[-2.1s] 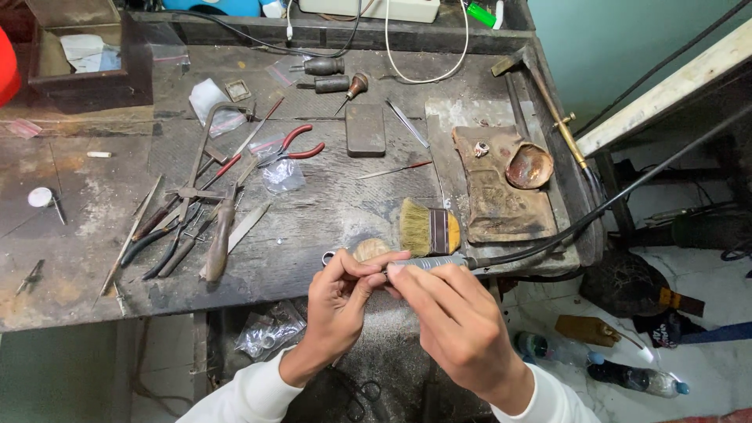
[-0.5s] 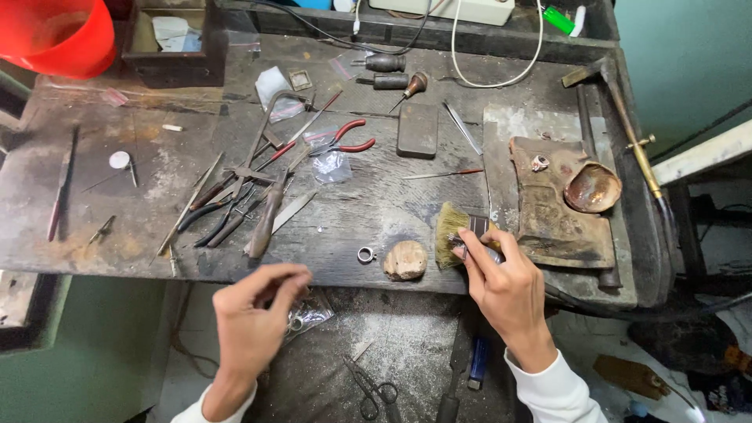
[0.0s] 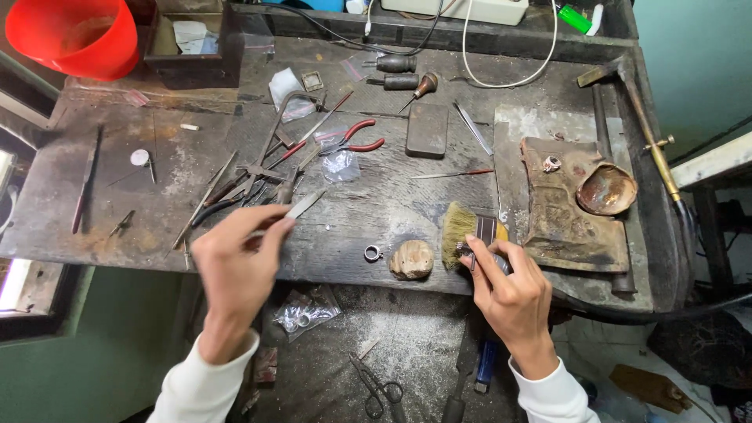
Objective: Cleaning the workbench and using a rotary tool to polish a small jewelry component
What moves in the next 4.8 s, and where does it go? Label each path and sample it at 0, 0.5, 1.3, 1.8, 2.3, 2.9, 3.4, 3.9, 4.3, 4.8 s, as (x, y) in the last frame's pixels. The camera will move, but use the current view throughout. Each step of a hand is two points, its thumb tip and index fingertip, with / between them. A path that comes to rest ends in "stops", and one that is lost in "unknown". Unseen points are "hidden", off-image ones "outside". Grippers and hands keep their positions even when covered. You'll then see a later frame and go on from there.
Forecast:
silver rotary tool handpiece: (486, 261) (487, 260) (486, 257) (491, 255) (487, 278) (480, 298) (480, 299) (473, 294) (468, 296) (461, 297)
small T-shaped chuck key: hidden hidden hidden hidden (488, 292) (497, 324) (492, 323) (486, 317) (479, 318) (471, 321)
jeweler's saw with wooden handle: (270, 172) (272, 172) (224, 147) (232, 138) (237, 145) stops
thin metal burr bit: hidden hidden hidden hidden hidden (407, 280) (425, 280) (430, 282) (431, 286) (418, 286)
left hand: (288, 218)/(287, 209) (293, 199)/(277, 178) (267, 175)/(259, 172) (265, 172)/(252, 168) (374, 265)/(380, 248) (408, 283)/(405, 262) (425, 283)/(424, 278) (437, 284)/(436, 285) (424, 283)/(424, 290) (447, 309)/(449, 277)
right hand: (467, 256)/(471, 238) (467, 256)/(471, 238) (467, 256)/(471, 238) (470, 255)/(475, 238) (472, 283)/(482, 264) (473, 309)/(483, 284) (468, 312)/(481, 286) (464, 303)/(477, 283) (460, 301)/(468, 283) (457, 309)/(460, 284)

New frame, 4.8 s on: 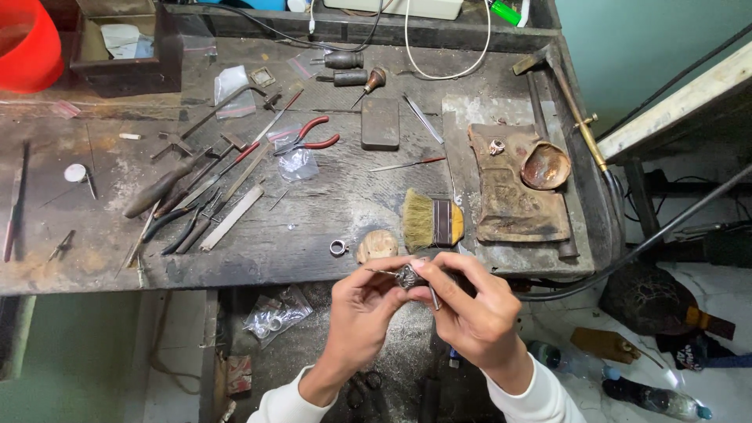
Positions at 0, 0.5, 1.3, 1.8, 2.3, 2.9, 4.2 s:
silver rotary tool handpiece: (423, 276) (438, 262) (452, 277) (446, 277) (451, 283) (454, 284) (460, 291)
small T-shaped chuck key: (434, 296) (430, 281) (420, 303) hidden hidden hidden (432, 334)
thin metal burr bit: (383, 271) (379, 264) (396, 287) (391, 284) (395, 293) (400, 294) (404, 308)
left hand: (412, 290)/(411, 260) (403, 275)/(395, 255) (412, 289)/(419, 280) (407, 291)/(399, 272) (412, 298)/(400, 279) (408, 294)/(400, 303) (414, 303)/(411, 309)
right hand: (420, 287)/(420, 263) (441, 291)/(442, 274) (444, 305)/(437, 279) (449, 314)/(429, 281) (439, 326)/(428, 289) (434, 350)/(425, 308) (445, 331)/(440, 300)

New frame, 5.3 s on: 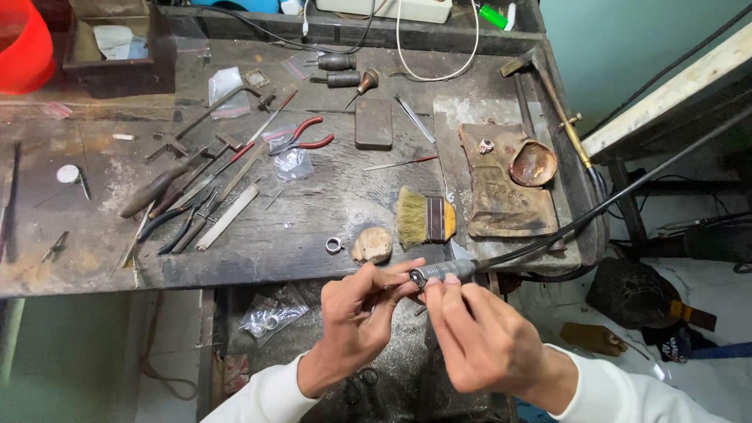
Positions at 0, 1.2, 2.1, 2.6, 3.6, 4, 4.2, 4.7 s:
silver rotary tool handpiece: (445, 271) (441, 265) (412, 299) (458, 339) (465, 245) (467, 235) stops
small T-shaped chuck key: (421, 305) (417, 288) (348, 165) stops
silver ring: (334, 244) (334, 244) (334, 244) (334, 244) (345, 235) (388, 212) (389, 218) (382, 216)
thin metal burr bit: hidden hidden (365, 314) (380, 288) (409, 235) (409, 217) stops
left hand: (410, 283)/(398, 294) (405, 275)/(392, 292) (378, 307)/(372, 320) (416, 373)/(406, 371) (338, 258)/(348, 242) (385, 223)/(388, 205) (384, 228)/(389, 216) (374, 226)/(381, 224)
right hand: (432, 299)/(435, 279) (434, 302)/(428, 276) (405, 236)/(408, 217) (454, 350)/(455, 327) (447, 243)/(478, 237) (454, 235)/(482, 229) (457, 235)/(481, 230) (460, 239)/(487, 233)

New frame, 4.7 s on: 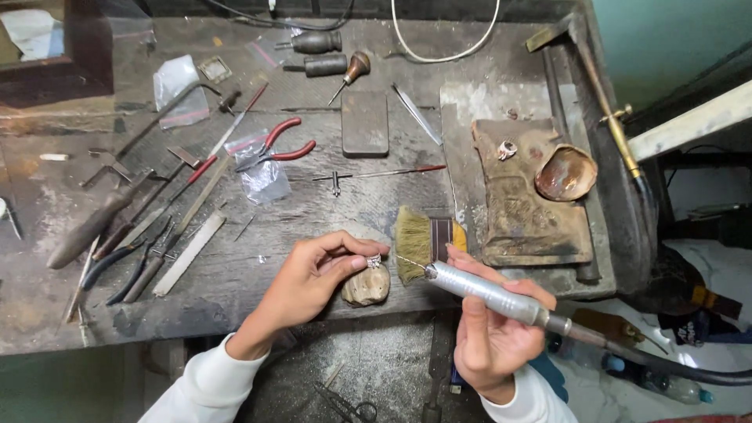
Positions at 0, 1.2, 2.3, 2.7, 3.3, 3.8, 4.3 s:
silver rotary tool handpiece: (485, 294) (457, 291) (457, 293) (457, 289) (454, 294) (455, 291) (454, 286)
thin metal burr bit: (409, 261) (392, 267) stops
left hand: (366, 261)/(375, 258) (369, 262)/(355, 268) stops
right hand: (474, 296)/(508, 289) (439, 293)/(479, 287) (437, 293)/(478, 288) (439, 290)/(478, 283) (428, 295)/(471, 288) (428, 293)/(469, 282) (424, 289)/(463, 276)

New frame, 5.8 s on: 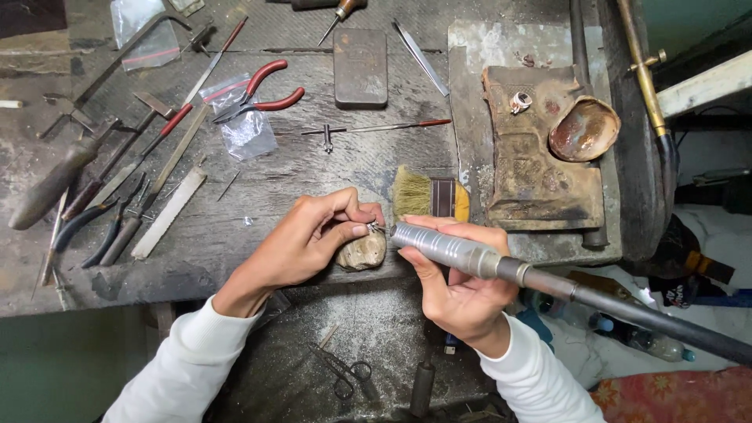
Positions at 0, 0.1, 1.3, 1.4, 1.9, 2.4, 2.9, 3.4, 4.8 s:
silver rotary tool handpiece: (448, 250) (448, 250) (454, 258) (456, 254) (452, 247) (447, 255) (411, 291) (419, 256) (446, 256)
left hand: (365, 225)/(343, 230) (366, 225)/(344, 231) (363, 224)/(346, 229) (364, 224)/(348, 229) (365, 224)/(351, 231) (366, 224)/(351, 232) (365, 223)/(350, 231) (365, 224)/(353, 231) (368, 226)/(361, 228)
right hand: (406, 252)/(446, 234) (408, 251)/(446, 235) (429, 260)/(473, 254) (426, 256)/(469, 246) (417, 247)/(453, 227) (406, 250)/(437, 230) (375, 277)/(396, 265) (380, 254)/(402, 237) (403, 249)/(423, 234)

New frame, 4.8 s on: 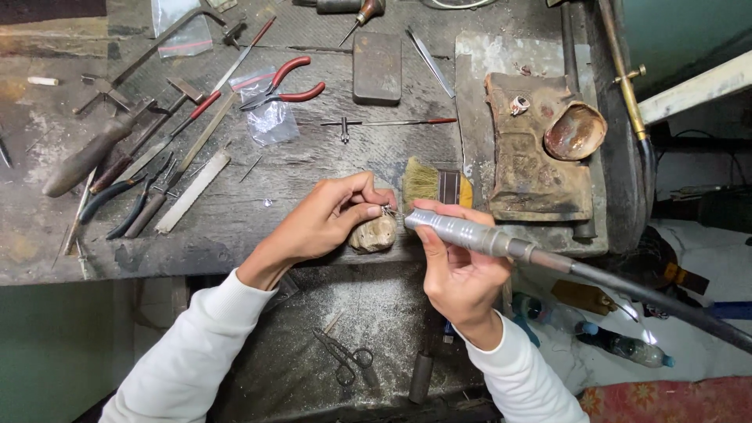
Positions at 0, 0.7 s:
silver rotary tool handpiece: (458, 231) (435, 251)
right hand: (419, 225)/(438, 211) (397, 238)/(414, 225)

